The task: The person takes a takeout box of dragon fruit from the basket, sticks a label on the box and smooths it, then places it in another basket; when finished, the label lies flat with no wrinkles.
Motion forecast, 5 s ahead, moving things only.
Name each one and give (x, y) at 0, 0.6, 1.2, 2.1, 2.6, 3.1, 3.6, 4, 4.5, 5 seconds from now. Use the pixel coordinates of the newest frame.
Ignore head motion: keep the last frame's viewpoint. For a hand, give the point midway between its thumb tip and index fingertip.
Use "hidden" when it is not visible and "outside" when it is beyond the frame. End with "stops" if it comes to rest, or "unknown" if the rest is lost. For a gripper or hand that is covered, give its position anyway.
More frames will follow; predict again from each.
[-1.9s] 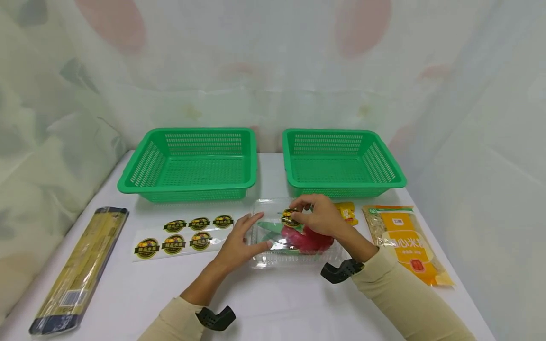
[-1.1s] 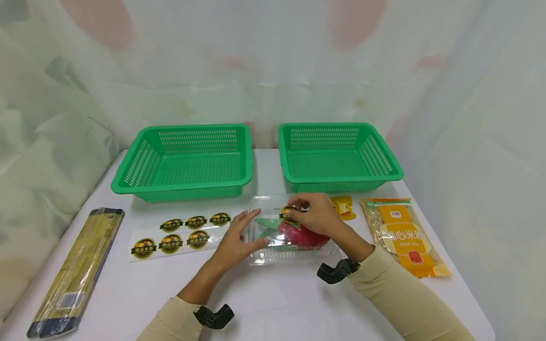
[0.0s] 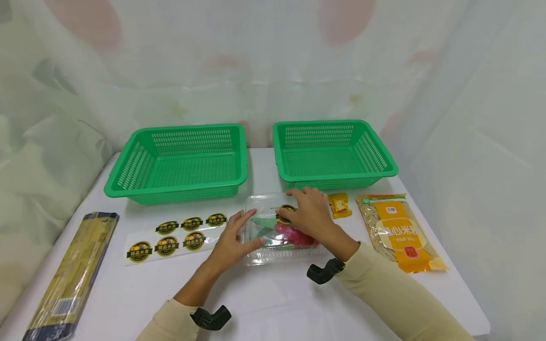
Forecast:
right hand: (276, 204) (292, 197) (315, 202) (320, 219) (320, 222) (316, 225) stops

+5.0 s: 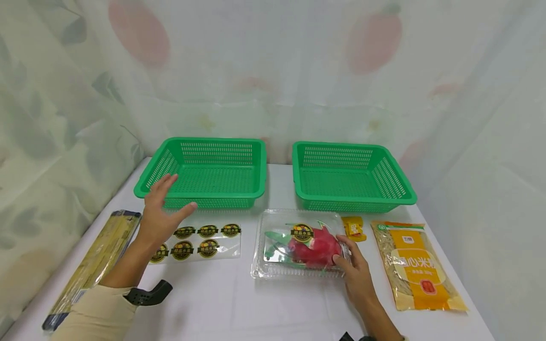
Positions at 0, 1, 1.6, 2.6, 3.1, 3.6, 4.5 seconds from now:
clear takeout box of dragon fruit: (300, 243) (300, 244) (300, 244) (306, 242) (301, 232) (284, 200) (241, 156)
round black and gold label: (302, 233) (302, 233) (302, 233) (307, 229) (304, 217) (285, 186) (243, 139)
left hand: (177, 189) (143, 177) (146, 180) stops
right hand: (330, 246) (330, 247) (330, 247) (340, 244) (342, 231) (327, 196) (275, 147)

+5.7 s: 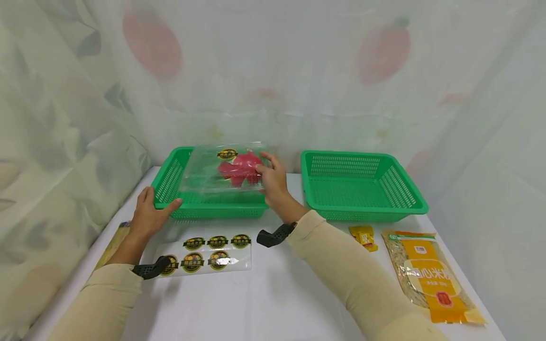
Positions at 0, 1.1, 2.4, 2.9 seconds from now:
clear takeout box of dragon fruit: (226, 170) (217, 179) (210, 185) (210, 185)
round black and gold label: (227, 153) (217, 163) (210, 175) (209, 175)
right hand: (252, 157) (236, 163) (231, 189) (234, 189)

